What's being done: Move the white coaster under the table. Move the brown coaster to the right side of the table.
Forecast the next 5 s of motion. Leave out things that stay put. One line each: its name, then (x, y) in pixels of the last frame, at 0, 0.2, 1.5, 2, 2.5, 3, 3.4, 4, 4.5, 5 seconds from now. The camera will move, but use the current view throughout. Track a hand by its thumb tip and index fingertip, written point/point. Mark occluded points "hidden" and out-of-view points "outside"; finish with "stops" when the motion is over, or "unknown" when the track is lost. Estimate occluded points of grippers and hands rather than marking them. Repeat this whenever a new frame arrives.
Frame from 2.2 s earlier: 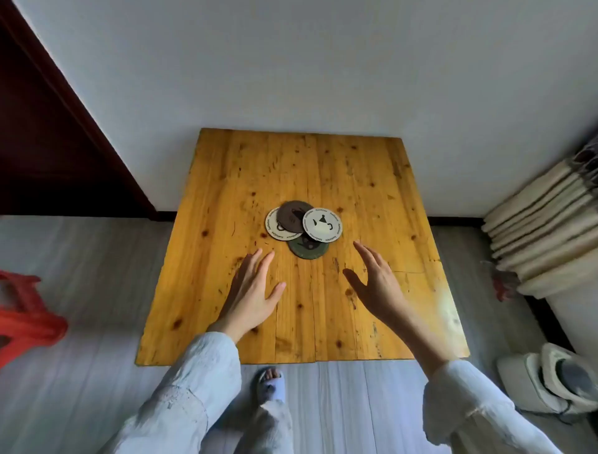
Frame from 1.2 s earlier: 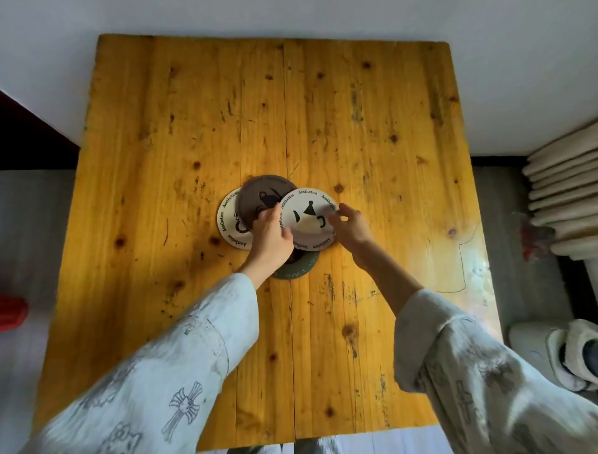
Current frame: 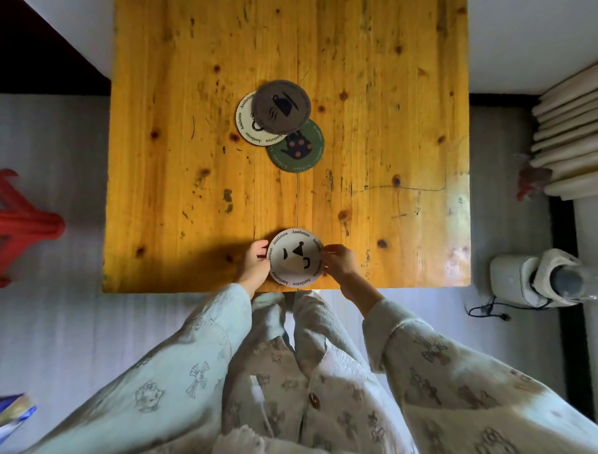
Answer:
brown coffee cup coaster: (281, 107) (281, 107) (281, 107) (281, 107) (281, 107) (283, 108) (306, 113) (579, 177) outside outside
left hand: (267, 263)/(267, 244) (269, 257)/(275, 241) (264, 272)/(267, 243) (281, 256)/(275, 220) (273, 203)/(259, 152) (272, 202)/(256, 149) (262, 191)/(252, 157) (451, 189)/(449, 188) outside outside
right hand: (323, 259)/(320, 255) (327, 258)/(319, 252) (321, 268)/(313, 246) (324, 249)/(318, 220) (307, 138)/(311, 122) (294, 106)/(315, 100) (323, 118)/(326, 114) (583, 195)/outside outside outside

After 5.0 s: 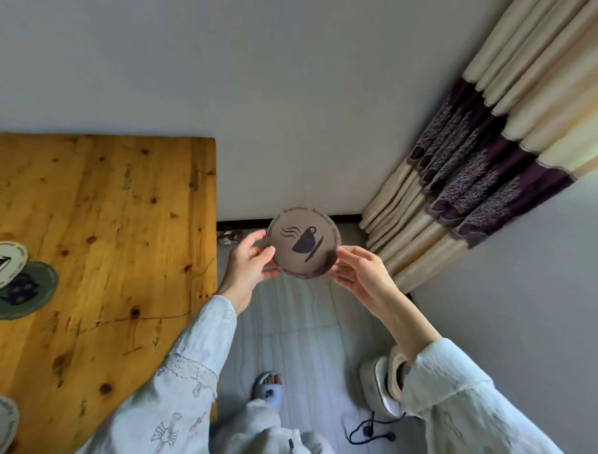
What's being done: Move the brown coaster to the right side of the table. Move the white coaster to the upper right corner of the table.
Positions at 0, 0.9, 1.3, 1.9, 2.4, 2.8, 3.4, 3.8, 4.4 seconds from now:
brown coffee cup coaster: (303, 242) (234, 185) (185, 213) (187, 239) stops
cream mug coaster: (6, 263) (6, 263) (6, 263) (6, 263) (6, 263) (6, 263) (6, 263) (6, 263) outside
left hand: (272, 249)/(269, 231) (214, 205)/(204, 200) (179, 236)/(176, 228) (179, 260)/(174, 251) (181, 263)/(173, 257) (186, 263)/(172, 256) (183, 277)/(146, 282) (115, 300)/(44, 310) (113, 303)/(36, 316)
right hand: (335, 251)/(331, 254) (252, 166)/(248, 166) (196, 191)/(193, 195) (193, 216)/(191, 223) (196, 219)/(198, 226) (197, 216)/(199, 225) (200, 247)/(171, 249) (122, 252)/(100, 250) (23, 277)/outside

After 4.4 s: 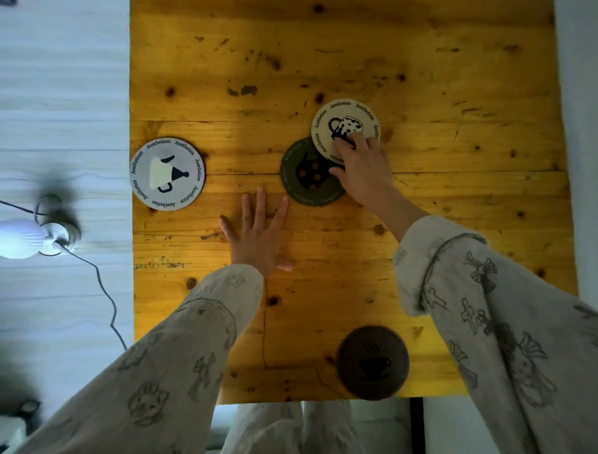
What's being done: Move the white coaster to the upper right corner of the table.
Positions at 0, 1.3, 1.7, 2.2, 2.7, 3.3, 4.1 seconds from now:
cream mug coaster: (346, 131) (532, 358) outside outside (573, 244) (538, 186) (539, 180)
left hand: (293, 266)/(283, 194) (545, 300)/(554, 290) (575, 322)/(555, 285) outside (543, 234)/(532, 215) (512, 193)/(505, 161) (512, 202)/(514, 156)
right hand: (334, 167)/(339, 137) outside/(587, 326) outside outside outside/(593, 263) (567, 206)/(563, 198) (544, 212)/(545, 198)

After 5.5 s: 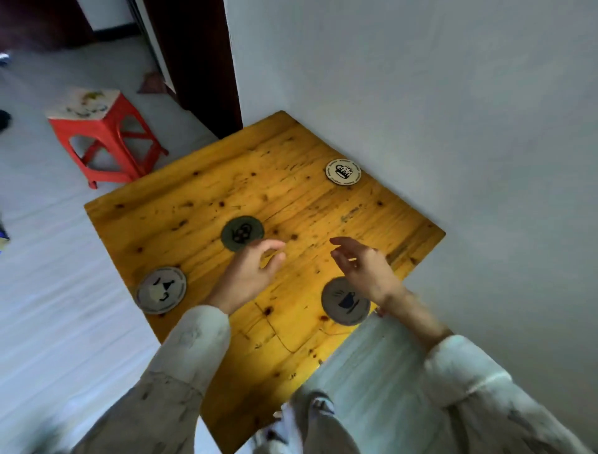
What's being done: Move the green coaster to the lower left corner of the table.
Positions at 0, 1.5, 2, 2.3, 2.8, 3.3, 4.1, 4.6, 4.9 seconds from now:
green teapot coaster: (243, 233) (243, 233) (243, 233) (240, 232) (217, 218) (133, 135) (91, 58) (158, 77) (190, 107)
left hand: (284, 251)/(286, 240) (113, 206)/(129, 204) (184, 200)/(198, 200) (202, 213)/(216, 211) (206, 205)/(210, 204) (117, 121)/(122, 116) (87, 43)/(96, 42) (168, 62)/(170, 59) (204, 92)/(210, 99)
right hand: (332, 250)/(328, 235) (175, 225)/(185, 220) (235, 225)/(249, 226) (246, 231)/(264, 233) (232, 219)/(239, 221) (148, 134)/(154, 136) (103, 64)/(105, 65) (161, 95)/(155, 90) (184, 119)/(181, 116)

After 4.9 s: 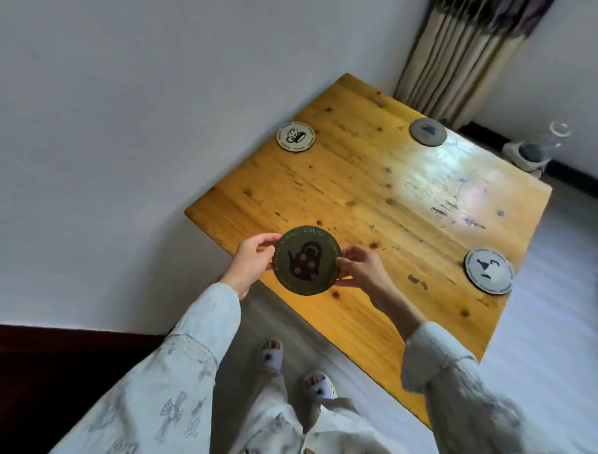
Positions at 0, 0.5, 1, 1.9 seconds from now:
green teapot coaster: (306, 260) (306, 273) (301, 276) (293, 273)
left hand: (273, 246)/(283, 236) (283, 252)/(294, 247) (281, 256)/(290, 253) (286, 275)/(286, 251)
right hand: (338, 258)/(338, 261) (332, 283)/(330, 282) (326, 285)/(326, 282) (312, 282)/(318, 269)

